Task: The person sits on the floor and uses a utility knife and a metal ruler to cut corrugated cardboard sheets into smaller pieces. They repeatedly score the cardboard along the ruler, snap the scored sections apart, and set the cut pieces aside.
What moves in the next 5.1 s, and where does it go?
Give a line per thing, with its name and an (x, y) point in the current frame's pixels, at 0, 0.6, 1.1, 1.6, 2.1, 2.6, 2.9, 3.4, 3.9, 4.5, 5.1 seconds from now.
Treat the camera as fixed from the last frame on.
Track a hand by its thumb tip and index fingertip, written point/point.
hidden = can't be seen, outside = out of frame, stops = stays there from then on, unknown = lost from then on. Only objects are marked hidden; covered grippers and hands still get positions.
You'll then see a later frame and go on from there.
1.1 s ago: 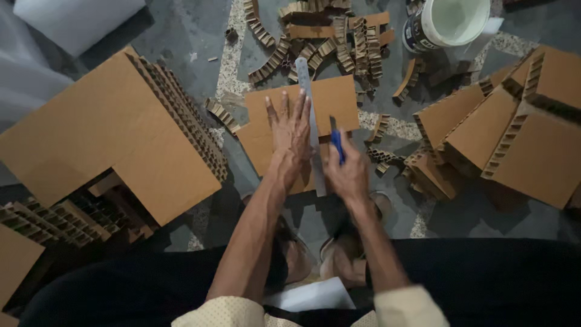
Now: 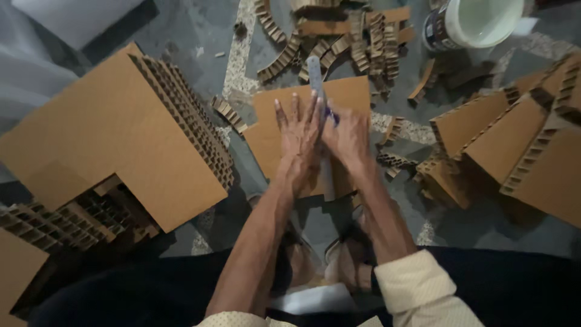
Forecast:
blue utility knife: (331, 115) (343, 167) (370, 157) (337, 112) (336, 106) (333, 98) (334, 117) (335, 142) (337, 117) (333, 95) (336, 136)
metal ruler: (322, 127) (325, 134) (354, 121) (342, 107) stops
left hand: (320, 150)/(320, 97) (321, 155)/(319, 99) (323, 186)/(312, 122) (320, 197)/(316, 126) (316, 191)/(318, 126) (317, 189)/(315, 128) (318, 182)/(316, 124) (318, 184)/(315, 121) (315, 162)/(320, 117) (320, 193)/(317, 121) (319, 190)/(316, 124)
right hand: (330, 114)/(331, 99) (341, 169)/(345, 157) (359, 158)/(366, 147) (335, 114)/(341, 98) (333, 108)/(339, 93) (332, 103)/(334, 93) (336, 122)/(335, 110) (337, 149)/(338, 131) (335, 119)/(339, 97) (340, 95)/(334, 91) (338, 141)/(338, 129)

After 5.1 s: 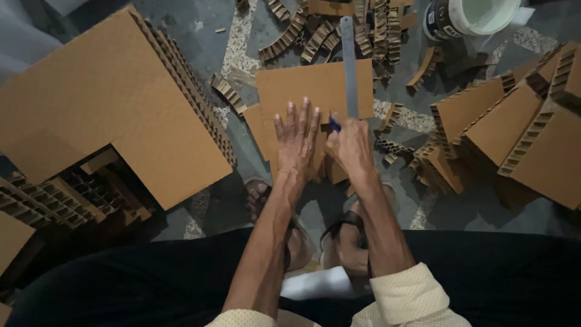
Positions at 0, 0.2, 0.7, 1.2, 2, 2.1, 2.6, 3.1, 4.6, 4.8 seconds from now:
blue utility knife: (334, 124) (338, 127) (362, 178) (369, 186) (402, 222) stops
metal ruler: (351, 84) (351, 84) (351, 84) (375, 114) (494, 208) stops
small honeycomb cardboard sheet: (310, 105) (310, 105) (310, 105) (310, 105) (312, 118) (308, 119) (327, 186) (346, 232) (364, 284) (362, 280)
left hand: (316, 179)/(314, 112) (314, 176)/(314, 112) (309, 148)/(317, 107) (312, 183)/(313, 115) (313, 112)/(290, 58) (300, 100)/(284, 62) (308, 129)/(277, 125) (326, 204)/(311, 164) (325, 244)/(321, 206) (330, 254)/(290, 199)
right hand: (336, 129)/(337, 117) (338, 133)/(337, 123) (346, 170)/(347, 169) (346, 171)/(353, 151) (306, 165)/(317, 156) (306, 165)/(317, 158) (328, 187)/(322, 184) (342, 211)/(356, 223) (404, 213)/(366, 217) (372, 225)/(379, 191)

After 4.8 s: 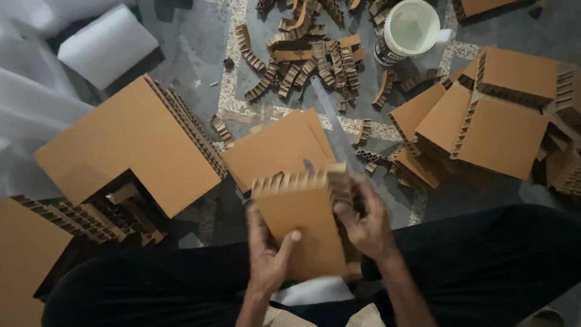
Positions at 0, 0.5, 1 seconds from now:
small honeycomb cardboard sheet: (307, 227) (337, 202) (341, 203)
left hand: (298, 229)/(264, 191) (326, 263)/(314, 250) (331, 264)/(321, 254)
right hand: (337, 206)/(341, 179) (309, 249)/(306, 223) (322, 237)/(310, 229)

